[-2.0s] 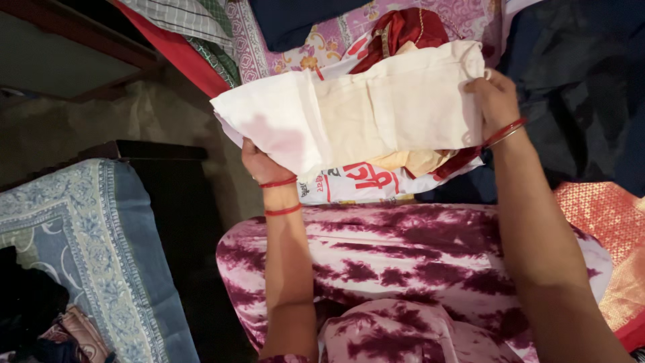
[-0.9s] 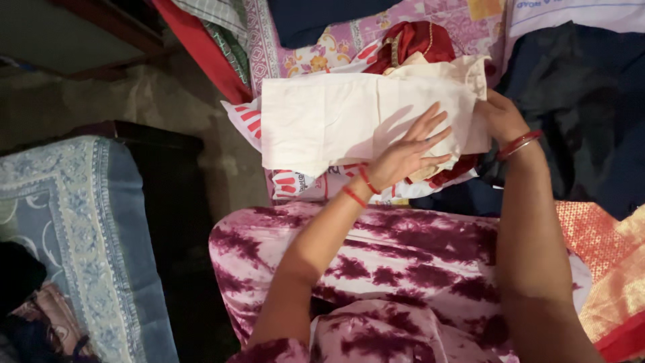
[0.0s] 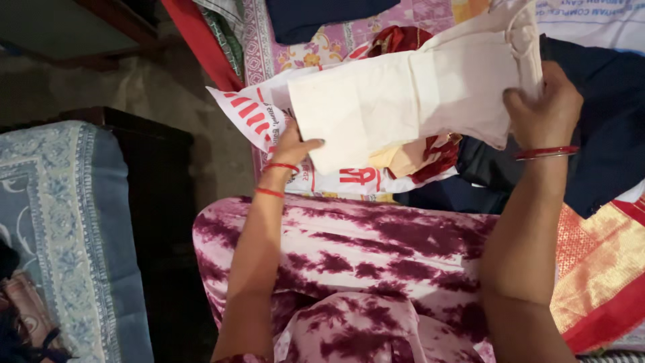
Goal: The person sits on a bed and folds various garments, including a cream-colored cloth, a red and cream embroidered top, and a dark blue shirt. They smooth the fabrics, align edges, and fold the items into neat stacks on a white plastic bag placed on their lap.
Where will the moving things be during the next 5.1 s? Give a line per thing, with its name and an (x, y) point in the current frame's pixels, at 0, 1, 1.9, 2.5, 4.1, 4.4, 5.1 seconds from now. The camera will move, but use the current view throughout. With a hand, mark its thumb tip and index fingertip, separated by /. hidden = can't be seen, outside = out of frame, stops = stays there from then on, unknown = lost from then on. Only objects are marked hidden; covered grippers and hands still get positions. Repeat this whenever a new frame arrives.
cream drawstring garment: (413, 96) (430, 111) (549, 117) (590, 146) stops
small yellow satin pants: (388, 157) (388, 157) (388, 157) (432, 190) hidden hidden hidden
left hand: (321, 142)/(312, 119) (385, 134)/(361, 104) (418, 117)/(412, 87) (353, 110)/(352, 89) unknown
right hand: (516, 94)/(528, 79) (475, 116)/(497, 89) (569, 126)/(590, 108) (436, 135)/(444, 99) (359, 184)/(351, 178) (393, 150)/(437, 121) (521, 101)/(526, 78)

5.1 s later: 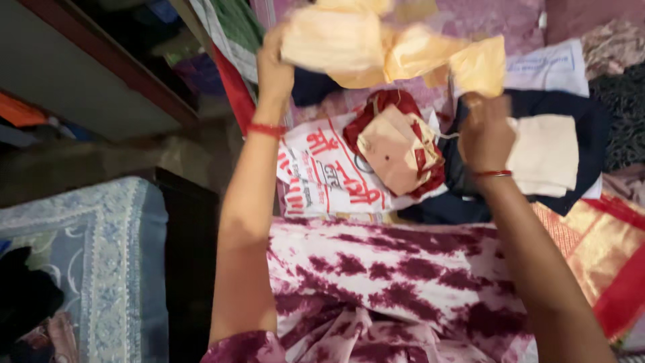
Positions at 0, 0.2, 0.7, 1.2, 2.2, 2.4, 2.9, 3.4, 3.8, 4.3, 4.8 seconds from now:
small yellow satin pants: (388, 48) (385, 98) (382, 110) (389, 108) (388, 127) (390, 130) (385, 124) (375, 136) (371, 151) (383, 134) (392, 92)
left hand: (299, 52)/(300, 38) (309, 146)/(318, 135) (350, 145)/(362, 119) (319, 123)/(318, 112) (371, 238)/(367, 235) (360, 225)/(363, 221) (326, 164)/(326, 152) (323, 179)/(332, 163) (315, 158)/(305, 160) (323, 104)/(318, 99) (382, 101)/(374, 87)
right hand: (473, 116)/(472, 100) (417, 181)/(415, 161) (450, 175)/(451, 169) (446, 168)/(464, 143) (484, 169)/(481, 155) (481, 170)/(480, 162) (415, 204)/(416, 188) (404, 226)/(387, 221) (416, 144)/(423, 133) (441, 123)/(445, 116) (402, 135)/(403, 118)

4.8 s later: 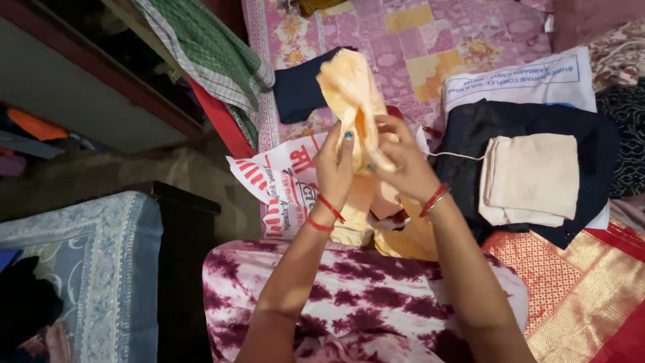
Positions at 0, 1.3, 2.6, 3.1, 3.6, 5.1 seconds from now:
small yellow satin pants: (361, 126) (527, 168) (369, 184) (325, 143) (370, 175) (374, 180)
left hand: (350, 135)/(343, 119) (435, 211)/(441, 175) (285, 194)/(288, 185) (259, 160)/(260, 136) (335, 184)/(334, 167) (377, 209)/(373, 185)
right hand: (374, 170)/(374, 152) outside (442, 178)/(464, 147) (412, 158)/(412, 126) (409, 186)/(424, 148) (391, 181)/(395, 164)

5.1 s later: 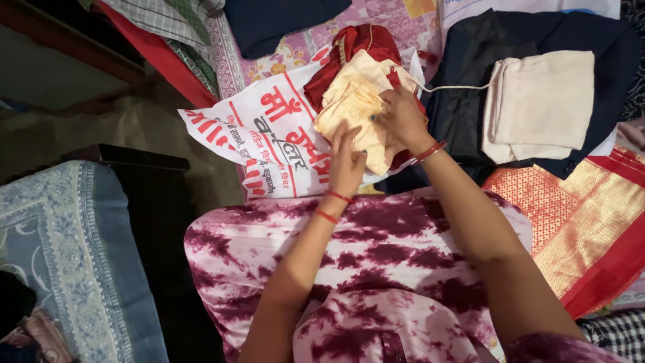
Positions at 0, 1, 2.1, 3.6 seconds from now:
small yellow satin pants: (358, 119) (276, 129) (272, 144) (272, 144)
red and cream embroidered top: (375, 81) (370, 102) (437, 61) (336, 90)
left hand: (365, 152)/(358, 125) (273, 129)/(250, 117) (351, 95)/(343, 73) (308, 157)/(281, 118)
right hand: (376, 118)/(379, 97) (368, 138)/(370, 109) (510, 32)/(505, 37) (392, 132)/(388, 89)

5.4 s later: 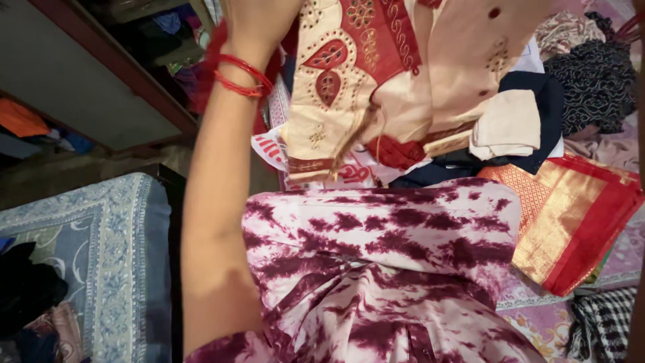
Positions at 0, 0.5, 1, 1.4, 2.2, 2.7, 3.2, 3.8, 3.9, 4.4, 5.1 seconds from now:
red and cream embroidered top: hidden hidden (345, 96) (346, 111) (357, 126) (371, 133) (364, 129) (354, 127) (354, 128) (366, 133) (369, 134)

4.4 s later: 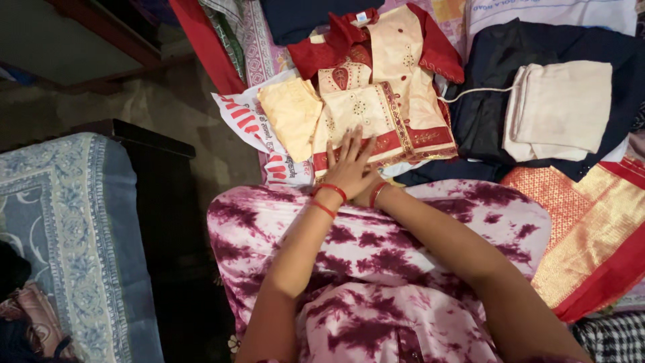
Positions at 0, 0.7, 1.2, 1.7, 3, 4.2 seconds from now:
red and cream embroidered top: (378, 93) (383, 97) (391, 100) (394, 106) (385, 95) (377, 104)
left hand: (377, 171)/(375, 137) (375, 181)/(362, 133) (362, 164)/(372, 143) (371, 158)/(373, 152) (352, 85)/(354, 61) (373, 141)/(370, 84)
right hand: (342, 187)/(330, 168) (453, 129)/(452, 122) (480, 135)/(479, 138) (407, 114)/(411, 106) (358, 139)/(354, 125) (395, 138)/(406, 145)

